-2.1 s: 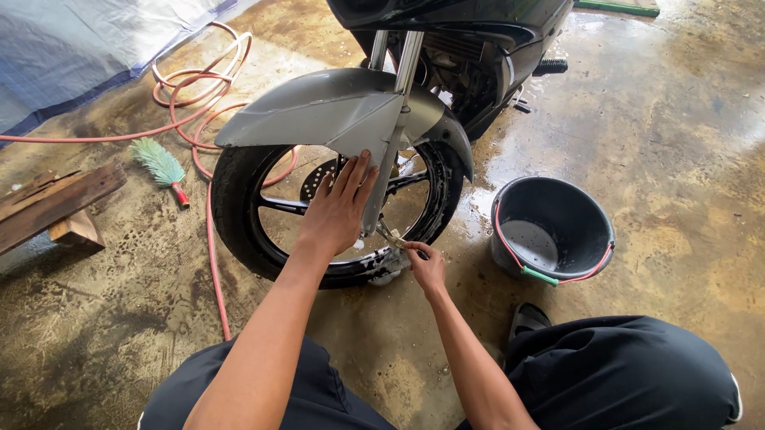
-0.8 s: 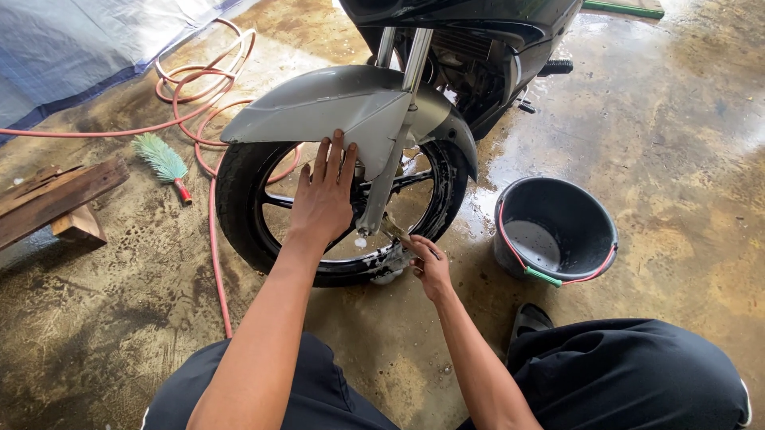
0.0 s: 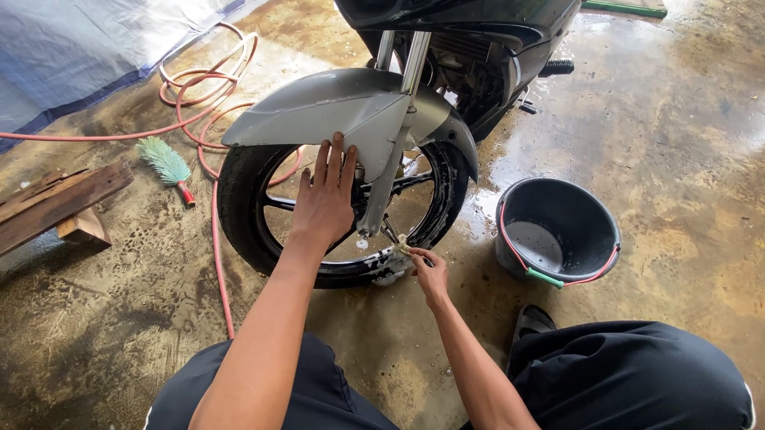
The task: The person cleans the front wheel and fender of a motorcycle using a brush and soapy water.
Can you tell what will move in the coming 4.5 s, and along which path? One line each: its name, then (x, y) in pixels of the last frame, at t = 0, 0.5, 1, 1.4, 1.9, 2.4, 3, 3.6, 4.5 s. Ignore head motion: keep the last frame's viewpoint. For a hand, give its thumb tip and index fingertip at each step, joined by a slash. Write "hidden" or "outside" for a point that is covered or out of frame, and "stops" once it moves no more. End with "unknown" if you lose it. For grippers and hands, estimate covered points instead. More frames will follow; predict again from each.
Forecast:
small paintbrush with pale bristles and dark handle: (411, 251) (400, 241) (399, 237) (398, 236) (398, 239) (401, 243) (400, 236) (406, 249) (408, 244)
right hand: (413, 255)/(410, 250) (414, 247)/(409, 241) (410, 243)/(404, 236) (411, 243)/(404, 236) (411, 245)/(404, 239) (408, 250)/(402, 244) (410, 242)/(404, 236) (409, 252)/(403, 247) (412, 250)/(407, 244)

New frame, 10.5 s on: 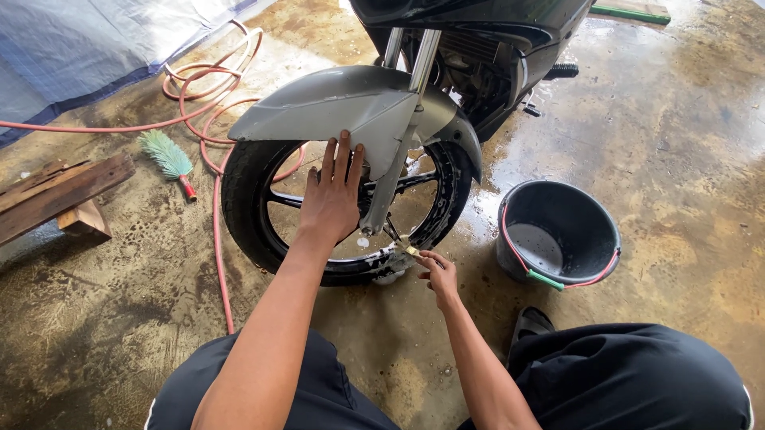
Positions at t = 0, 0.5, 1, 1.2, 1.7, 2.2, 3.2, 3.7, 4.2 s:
small paintbrush with pale bristles and dark handle: (417, 253) (406, 234) (414, 249) (402, 239) (405, 261) stops
right hand: (426, 259)/(421, 254) (416, 235)/(409, 228) (420, 253)/(416, 248) (407, 244)/(404, 237) (413, 263)/(408, 257) stops

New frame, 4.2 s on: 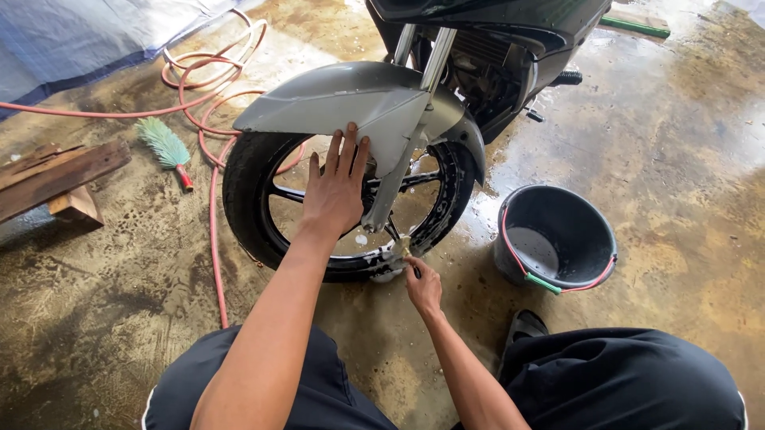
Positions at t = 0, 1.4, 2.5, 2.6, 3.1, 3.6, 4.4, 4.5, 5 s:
small paintbrush with pale bristles and dark handle: (408, 257) (408, 256) (406, 237) (406, 235) (408, 244) (408, 250) (405, 241) (406, 244) (405, 232)
right hand: (410, 262)/(410, 254) (409, 263)/(408, 256) (412, 240)/(407, 234) (411, 239)/(406, 232) (409, 250)/(406, 243) (410, 260)/(408, 250) (413, 251)/(407, 243) (411, 251)/(407, 243) (408, 236)/(402, 229)

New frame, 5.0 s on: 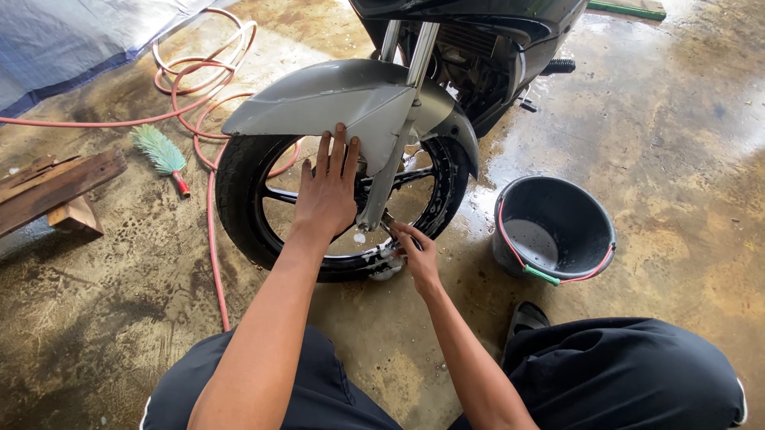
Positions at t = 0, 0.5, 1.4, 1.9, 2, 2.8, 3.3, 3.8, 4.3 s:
small paintbrush with pale bristles and dark handle: (398, 229) (401, 236) (401, 241) (401, 255) (404, 254) (395, 258) (391, 259) (392, 257) (394, 252)
left hand: (341, 187)/(351, 137) (341, 186)/(353, 136) (341, 186)/(353, 136) (342, 189)/(352, 136) (343, 189)/(352, 136) (338, 189)/(354, 137) (316, 184)/(324, 134) stops
right hand: (401, 233)/(395, 226) (412, 244)/(407, 235) (410, 249)/(405, 241) (409, 259)/(404, 253) (408, 261)/(404, 255) (398, 265)/(396, 257) stops

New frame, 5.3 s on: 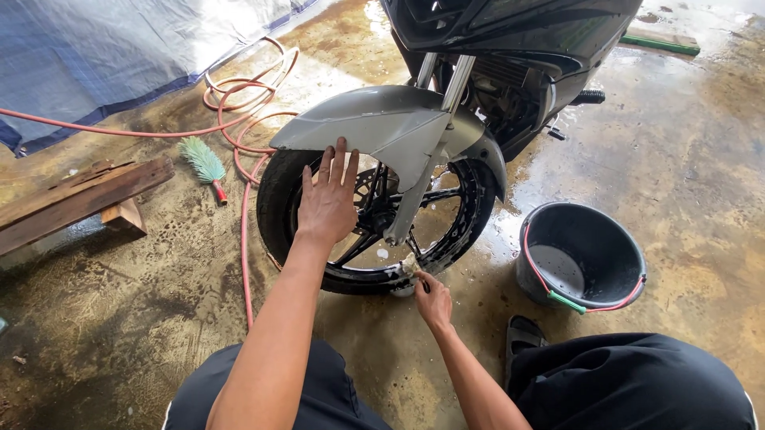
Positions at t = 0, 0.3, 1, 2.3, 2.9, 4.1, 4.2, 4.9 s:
small paintbrush with pale bristles and dark handle: (417, 274) (410, 276) (410, 272) (399, 272) (393, 281) (397, 275) (397, 278) (392, 279)
left hand: (343, 201)/(353, 148) (342, 201)/(354, 149) (348, 197)/(358, 165) (315, 239)/(321, 204) (326, 235)/(323, 210) (326, 274)/(327, 237) (323, 284)/(334, 247) (337, 290)/(328, 253)
right hand: (416, 281)/(413, 274) (414, 282)/(410, 274) (408, 283)/(407, 275) (398, 283)/(400, 271) (392, 284)/(393, 277) stops

